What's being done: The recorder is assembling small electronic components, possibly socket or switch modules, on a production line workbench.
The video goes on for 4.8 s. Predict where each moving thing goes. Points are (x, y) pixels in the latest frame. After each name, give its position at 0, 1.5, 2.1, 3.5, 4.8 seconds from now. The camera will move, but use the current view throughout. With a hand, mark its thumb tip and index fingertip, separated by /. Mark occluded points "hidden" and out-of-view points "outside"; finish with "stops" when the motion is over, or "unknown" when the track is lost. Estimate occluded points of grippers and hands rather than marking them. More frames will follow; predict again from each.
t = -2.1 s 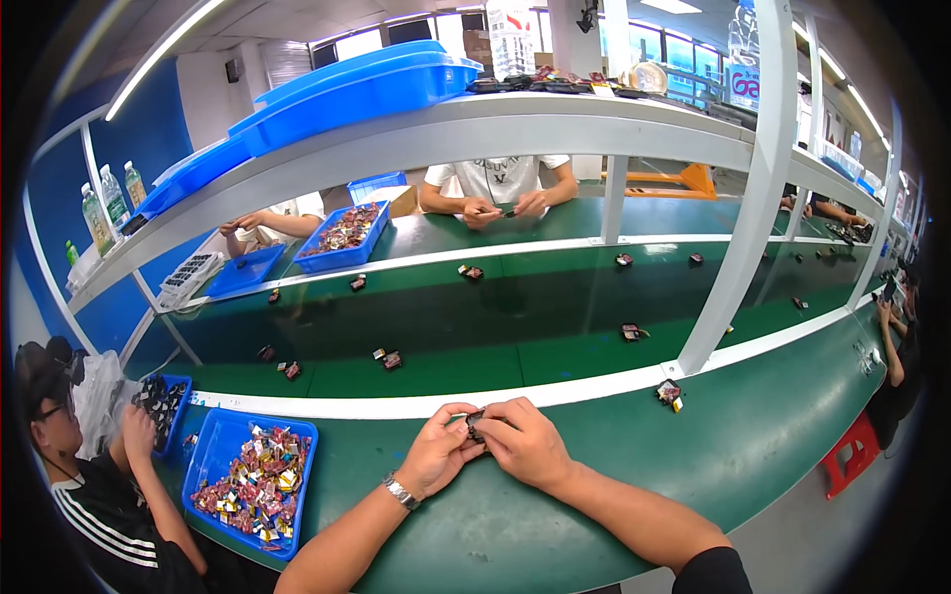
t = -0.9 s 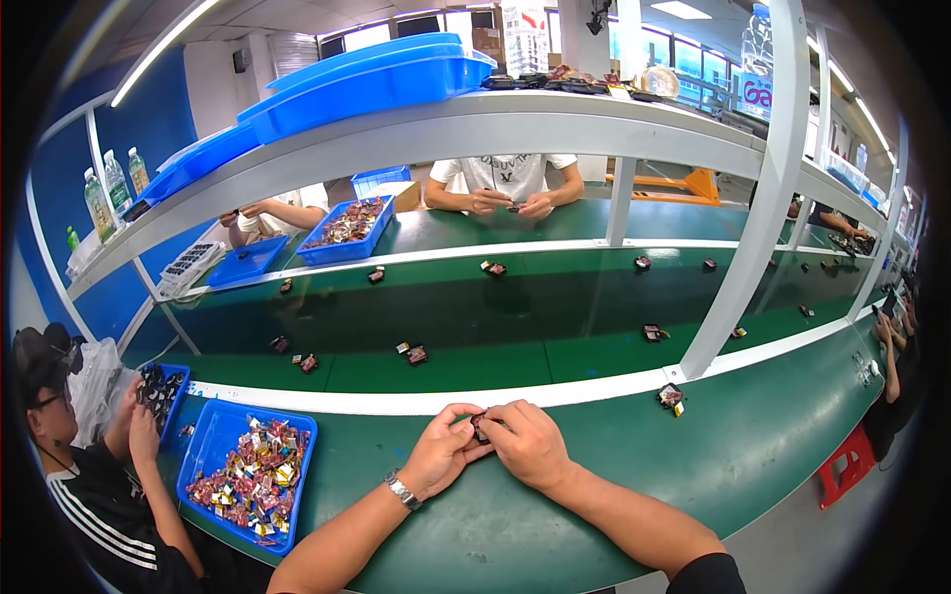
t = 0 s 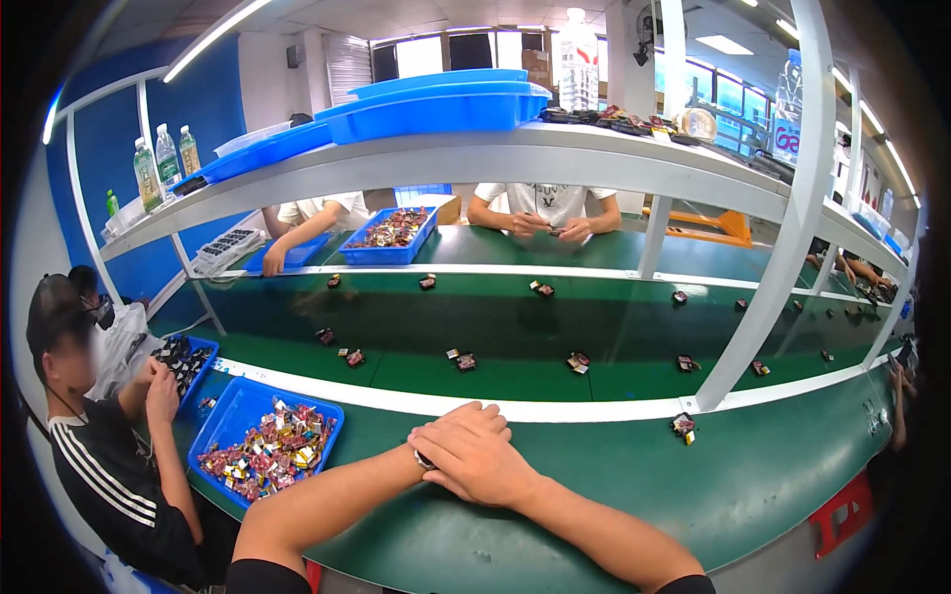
small black module with red circuit board: (464, 361) (483, 446) (482, 429) (502, 432) (509, 428)
left hand: (485, 450)/(485, 441) (489, 437)/(505, 432) (488, 436)/(499, 424) (485, 441)/(494, 428) (483, 438)/(489, 426)
right hand: (427, 478)/(413, 439) (505, 460)/(500, 416) (507, 450)/(505, 439) (495, 450)/(494, 440) (495, 451)/(489, 437)

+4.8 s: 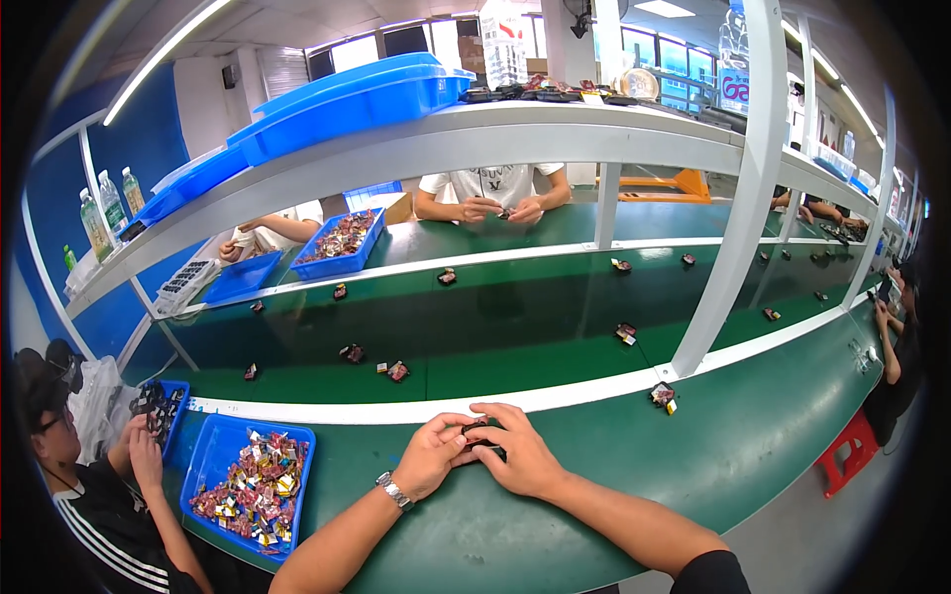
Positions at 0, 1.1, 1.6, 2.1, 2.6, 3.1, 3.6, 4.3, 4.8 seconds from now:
small black module with red circuit board: (475, 434) (450, 442) (453, 443) (454, 448) (463, 444) (460, 435) (514, 355) (586, 351) (586, 351)
small black module with red circuit board: (397, 371) (397, 371) (397, 371) (397, 371) (397, 371) (397, 371) (397, 371) (414, 461) (446, 443)
left hand: (467, 436)/(471, 423) (470, 436)/(476, 422) (469, 433)/(475, 423) (470, 436)/(477, 426) (474, 446)/(479, 425) (473, 443)/(479, 423) (457, 422)/(460, 404) (457, 426)/(473, 420) (465, 433)/(475, 414)
right hand: (480, 448)/(473, 436) (488, 445)/(480, 432) (486, 442)/(485, 441) (485, 437)/(485, 423) (487, 436)/(488, 428) (482, 447)/(480, 433) (521, 359)/(531, 336) (488, 443)/(476, 399) (483, 442)/(477, 431)

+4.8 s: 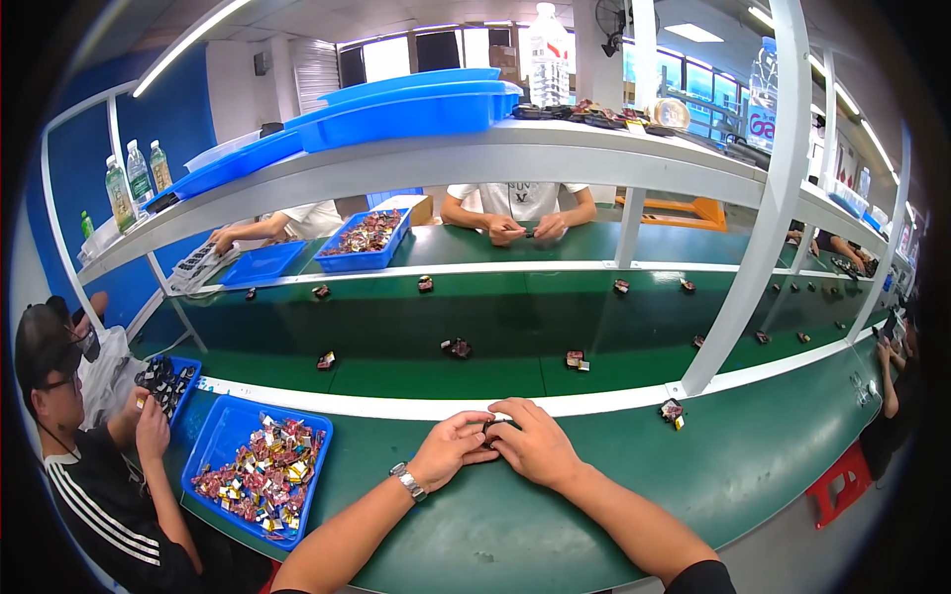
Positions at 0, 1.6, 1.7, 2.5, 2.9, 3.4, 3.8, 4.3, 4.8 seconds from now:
small black module with red circuit board: (493, 431) (505, 426) (501, 425) (494, 425) (490, 428) (491, 428) (492, 429) (506, 433) (513, 434)

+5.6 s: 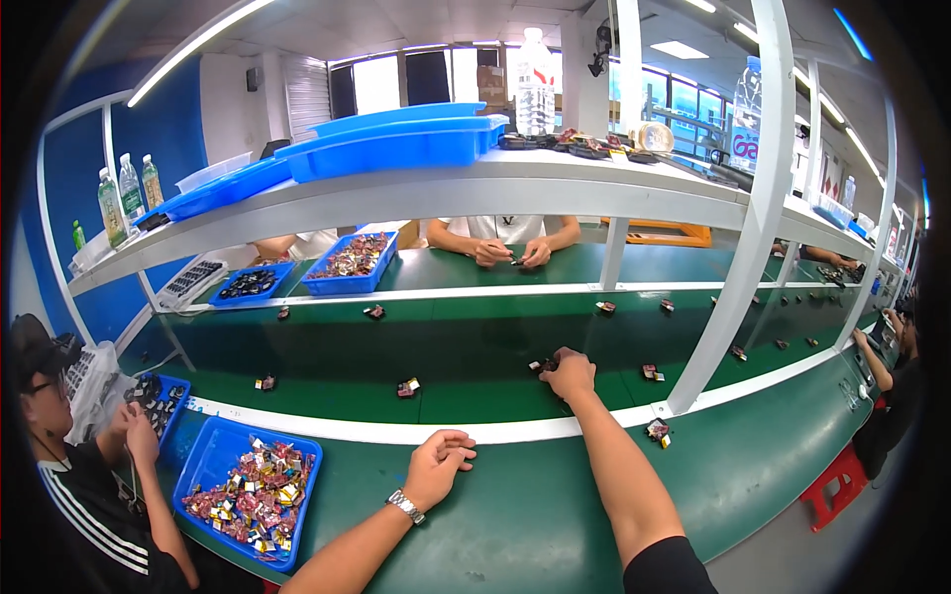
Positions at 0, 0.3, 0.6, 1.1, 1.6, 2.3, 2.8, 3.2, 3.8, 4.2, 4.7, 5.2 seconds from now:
small black module with red circuit board: (568, 423) (592, 410) stops
small black module with red circuit board: (547, 365) (500, 438) (490, 480) (475, 462) (475, 458) (479, 464) (483, 458) stops
left hand: (460, 449)/(465, 437) (458, 440)/(472, 438) (474, 451)/(490, 455) (470, 443)/(480, 426) (468, 429)/(477, 417) (469, 442)/(475, 428) (465, 441)/(471, 427) (465, 439)/(471, 426) (463, 440)/(467, 426) (463, 435)/(466, 420) (468, 441)/(471, 424) (470, 442)/(473, 425)
right hand: (540, 377)/(559, 356) (506, 443)/(504, 401) (494, 483)/(484, 447) (487, 463)/(487, 454) (481, 443)/(480, 437) (478, 453)/(477, 446) (478, 451)/(473, 443) (479, 451)/(472, 442) (477, 452)/(470, 441) (482, 446)/(477, 431) (483, 449)/(482, 440) (483, 447)/(484, 440)

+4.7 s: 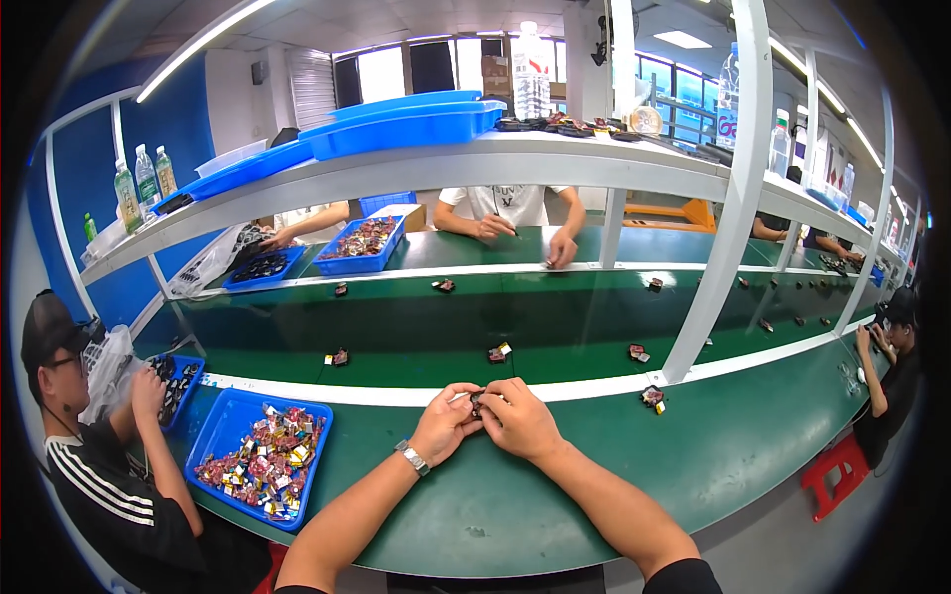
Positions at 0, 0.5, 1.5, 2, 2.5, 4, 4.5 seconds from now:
small black module with red circuit board: (477, 402) (479, 404) (484, 410) (488, 406) (580, 353) (661, 337) (661, 337)
small black module with red circuit board: (498, 353) (498, 353) (498, 353) (498, 353) (498, 353) (481, 404) (488, 405)
right hand: (486, 412)/(485, 402) (487, 410)/(487, 403) (488, 403)/(485, 394) (486, 406)/(485, 394) (580, 346)/(586, 343) (496, 417)/(494, 407) (496, 419)/(494, 412)

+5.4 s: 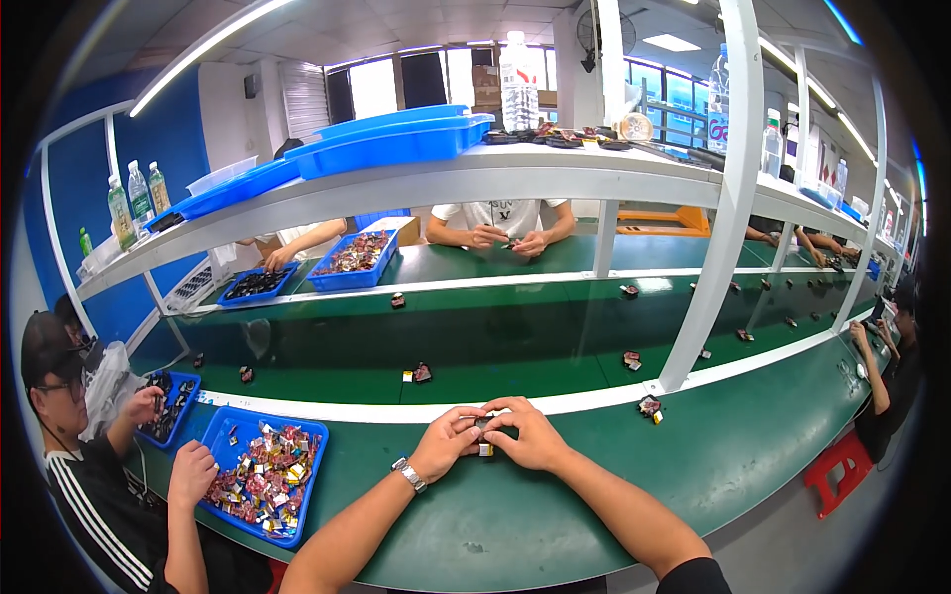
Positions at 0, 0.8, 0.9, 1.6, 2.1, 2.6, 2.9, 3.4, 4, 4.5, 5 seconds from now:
small black module with red circuit board: (484, 429) (481, 428) (481, 428) (482, 425) (480, 423) (481, 430) (481, 430) (484, 428) (485, 427) (539, 370) (567, 365)
small black module with red circuit board: (421, 374) (421, 374) (421, 374) (421, 374) (421, 374) (421, 374) (421, 374) (421, 374) (421, 374) (421, 374) (497, 368)
right hand: (489, 437)/(487, 434) (485, 436)/(480, 428) (484, 436)/(479, 426) (484, 435)/(477, 424) (491, 431)/(489, 421) (489, 433)/(488, 425) (489, 433)/(488, 425) (489, 429)/(490, 424) (489, 425)/(490, 414) (543, 370)/(550, 363) (511, 375)/(528, 362)

